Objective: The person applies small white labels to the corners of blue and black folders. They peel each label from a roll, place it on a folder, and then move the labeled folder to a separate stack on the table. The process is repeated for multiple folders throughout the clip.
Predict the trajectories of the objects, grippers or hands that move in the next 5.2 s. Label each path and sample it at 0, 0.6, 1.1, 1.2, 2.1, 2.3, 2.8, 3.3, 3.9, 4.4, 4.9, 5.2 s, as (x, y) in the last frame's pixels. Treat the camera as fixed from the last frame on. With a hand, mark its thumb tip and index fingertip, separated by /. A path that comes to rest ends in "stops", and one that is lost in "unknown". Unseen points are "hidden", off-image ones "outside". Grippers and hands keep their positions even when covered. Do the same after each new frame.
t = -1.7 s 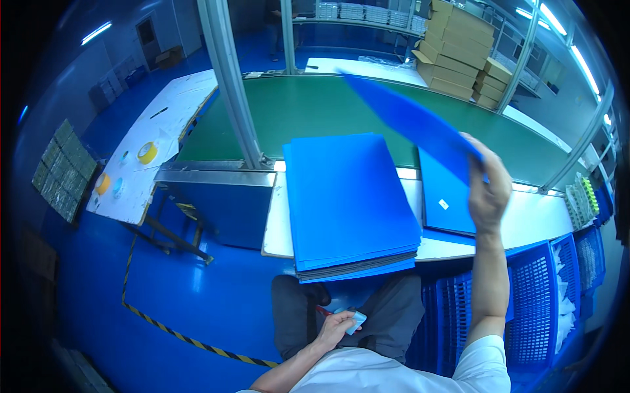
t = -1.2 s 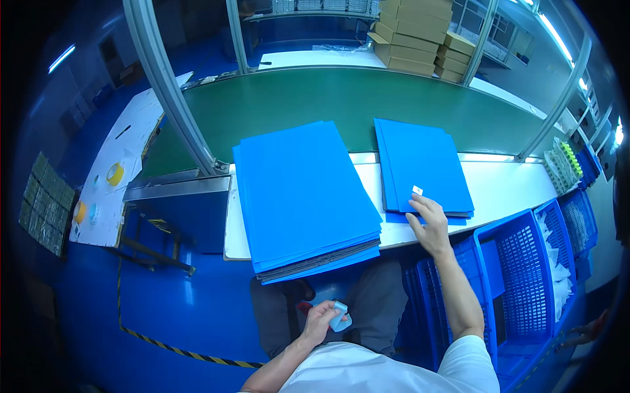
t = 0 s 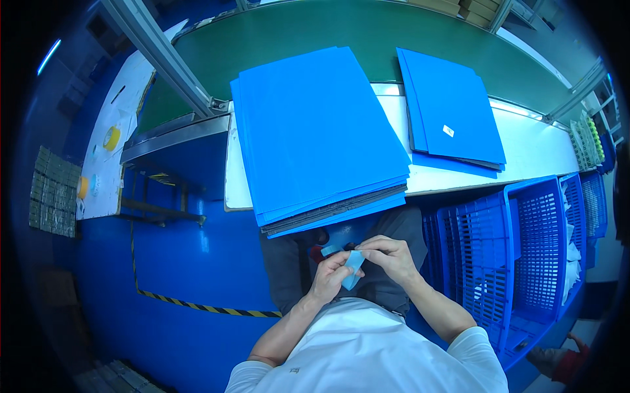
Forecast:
label strip with light blue backing: (352, 268) (355, 272) (358, 269) (358, 271) (356, 258) (356, 253) (346, 254) (345, 260) (351, 260) (349, 262) (351, 260) (347, 265)
blue folder: (320, 130) (320, 130) (318, 141) (325, 136) (455, 101) stops
blue folder: hidden hidden hidden hidden (315, 132) (315, 132) (315, 132) (315, 132) (315, 132) (315, 132) (317, 134) (336, 102)
small white label: (358, 250) (368, 149) (379, 171) (398, 154) (478, 137) stops
small white label: hidden hidden hidden hidden hidden hidden (348, 244) (348, 255) (359, 208) (279, 182) (286, 193) (344, 125)
right hand: (366, 254)/(360, 249) (374, 164)/(373, 149) (391, 203)/(385, 177) (418, 180)/(409, 164) (379, 242)/(358, 255) (367, 230)/(349, 237) (357, 239)/(353, 242) (355, 263)/(352, 252) (362, 220)/(360, 215) (293, 194)/(286, 179) (315, 226)/(299, 203) (388, 155)/(372, 138)

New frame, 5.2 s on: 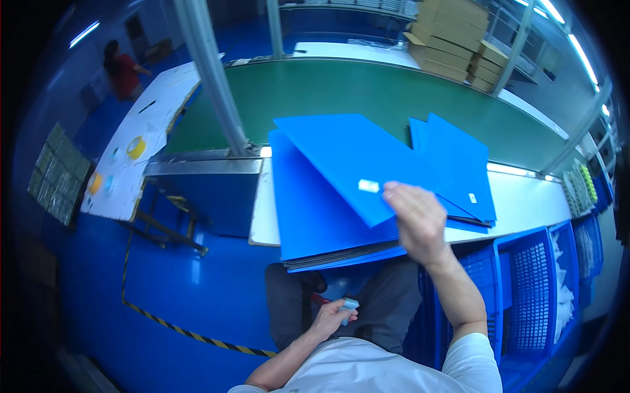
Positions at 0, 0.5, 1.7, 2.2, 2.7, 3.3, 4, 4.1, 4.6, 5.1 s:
blue folder: (359, 165) (464, 169) (458, 172) stops
blue folder: (320, 211) (320, 211) (320, 211) (320, 211) (320, 211) (320, 211) (320, 211) (320, 211) (331, 189) (413, 133)
small white label: (368, 186) (443, 187) (444, 186) (444, 186) (444, 186) (444, 186) (444, 186) (444, 186) (444, 186) hidden
small white label: hidden hidden hidden (358, 295) (355, 294) (357, 290) (303, 224) (301, 226) (308, 237) (427, 173)
right hand: (399, 211)/(389, 197) (442, 220)/(443, 210) (366, 301)/(362, 289) (363, 296)/(358, 289) (361, 305)/(358, 294) (365, 296)/(362, 290) (318, 227)/(314, 221) (317, 230)/(313, 222) (336, 265)/(318, 237) (446, 196)/(437, 181)

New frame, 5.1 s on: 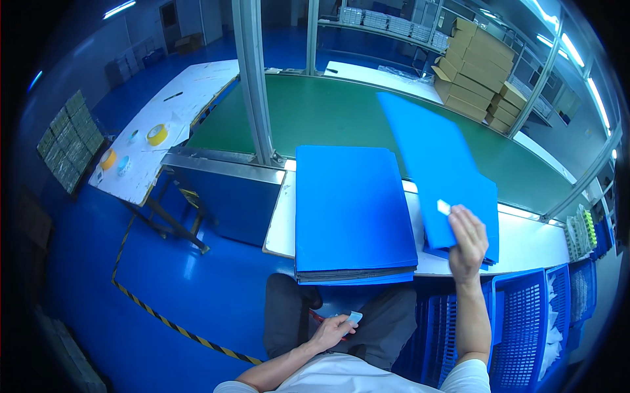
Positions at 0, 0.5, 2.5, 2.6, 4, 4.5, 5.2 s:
blue folder: (435, 169) (467, 205) stops
blue folder: (352, 206) (352, 206) (352, 206) (352, 206) (352, 206) (352, 206) (364, 217)
small white label: (444, 207) (453, 216) stops
small white label: hidden hidden hidden hidden (361, 312) (352, 247) (353, 255)
right hand: (457, 231)/(451, 216) (449, 237)/(455, 225) (401, 306)/(400, 299) (382, 317)/(381, 306) (364, 321)/(362, 315) (359, 257)/(358, 248) (374, 280)/(364, 257)

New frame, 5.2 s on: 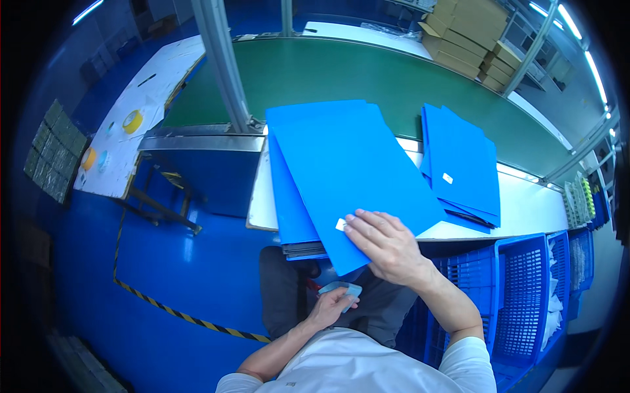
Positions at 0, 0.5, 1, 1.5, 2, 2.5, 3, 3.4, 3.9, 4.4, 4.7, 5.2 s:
blue folder: (352, 180) (470, 167) (466, 167) (466, 167) (466, 167) (466, 167) hidden hidden hidden hidden hidden hidden
blue folder: (287, 201) (287, 201) (287, 201) (287, 201) (287, 201) (338, 186) (478, 141) (464, 168) stops
small white label: (342, 225) (452, 182) (451, 182) (451, 182) (451, 182) (451, 182) hidden hidden hidden hidden hidden hidden
small white label: hidden hidden (352, 275) (357, 280) (301, 197) (319, 225) (468, 170) (451, 184) stops
small white label: hidden hidden hidden hidden hidden hidden hidden hidden (355, 280) (351, 286) (349, 288) (353, 232)
left hand: (351, 297)/(355, 296) (349, 292)/(354, 283) (347, 293)/(355, 281) (350, 298)/(358, 287) (346, 299)/(353, 289) (346, 297)/(353, 292) (348, 296)/(354, 287) (351, 297)/(357, 284) (350, 302)/(357, 290) (349, 295)/(355, 291) stops
right hand: (369, 249)/(355, 225) (458, 213)/(454, 189) (360, 289)/(360, 272) (365, 281)/(363, 277) (308, 207)/(308, 196) (338, 262)/(329, 229) (476, 202)/(471, 180) (399, 274)/(393, 261) (365, 284)/(362, 280) (355, 294)/(353, 283) (354, 296)/(351, 286) (355, 245)/(355, 239)

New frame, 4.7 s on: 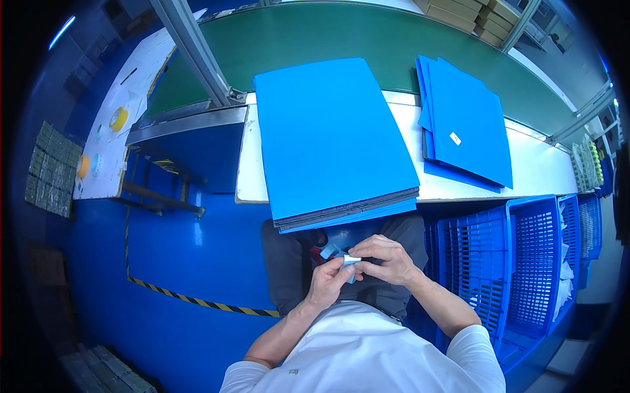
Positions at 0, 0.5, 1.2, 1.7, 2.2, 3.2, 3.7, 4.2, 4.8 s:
blue folder: (332, 136) (332, 136) (331, 136) (473, 118) (470, 118) (470, 118) (470, 118) hidden hidden
blue folder: hidden hidden hidden (333, 136) (333, 136) (328, 134) (372, 91) (471, 120) (471, 120)
small white label: (351, 258) (347, 197) (309, 188) (461, 137) (458, 138) (458, 138) hidden hidden hidden
small white label: hidden hidden hidden hidden (355, 247) (298, 182) (415, 132) (458, 139) (458, 139)
right hand: (357, 267)/(354, 256) (352, 211)/(350, 206) (336, 215)/(325, 191) (471, 163)/(466, 146) (360, 259)/(357, 244) (308, 218)/(299, 182) (423, 166)/(417, 141) (435, 213)/(432, 197) (367, 254)/(364, 246)

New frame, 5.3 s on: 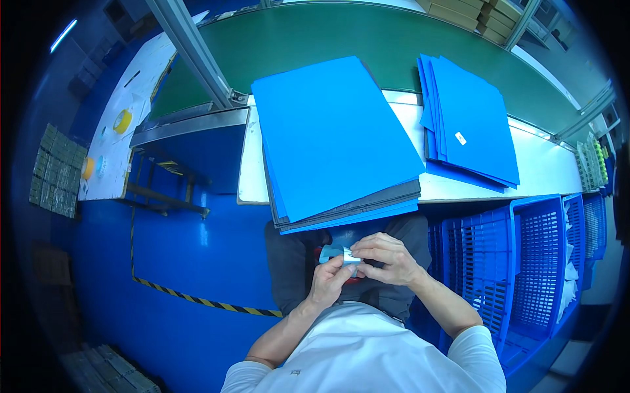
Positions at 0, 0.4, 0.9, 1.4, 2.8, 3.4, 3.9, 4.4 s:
small white label: (350, 255) (343, 255) (302, 217) (310, 165) (457, 135) stops
small white label: hidden hidden hidden hidden hidden (359, 251) (346, 254) (345, 255)
right hand: (361, 266)/(355, 255) (355, 257)/(351, 251) (314, 214)/(309, 184) (323, 176)/(316, 165) (445, 190)/(449, 172) (365, 250)/(360, 243) (358, 265)/(349, 252) (356, 263)/(350, 255)

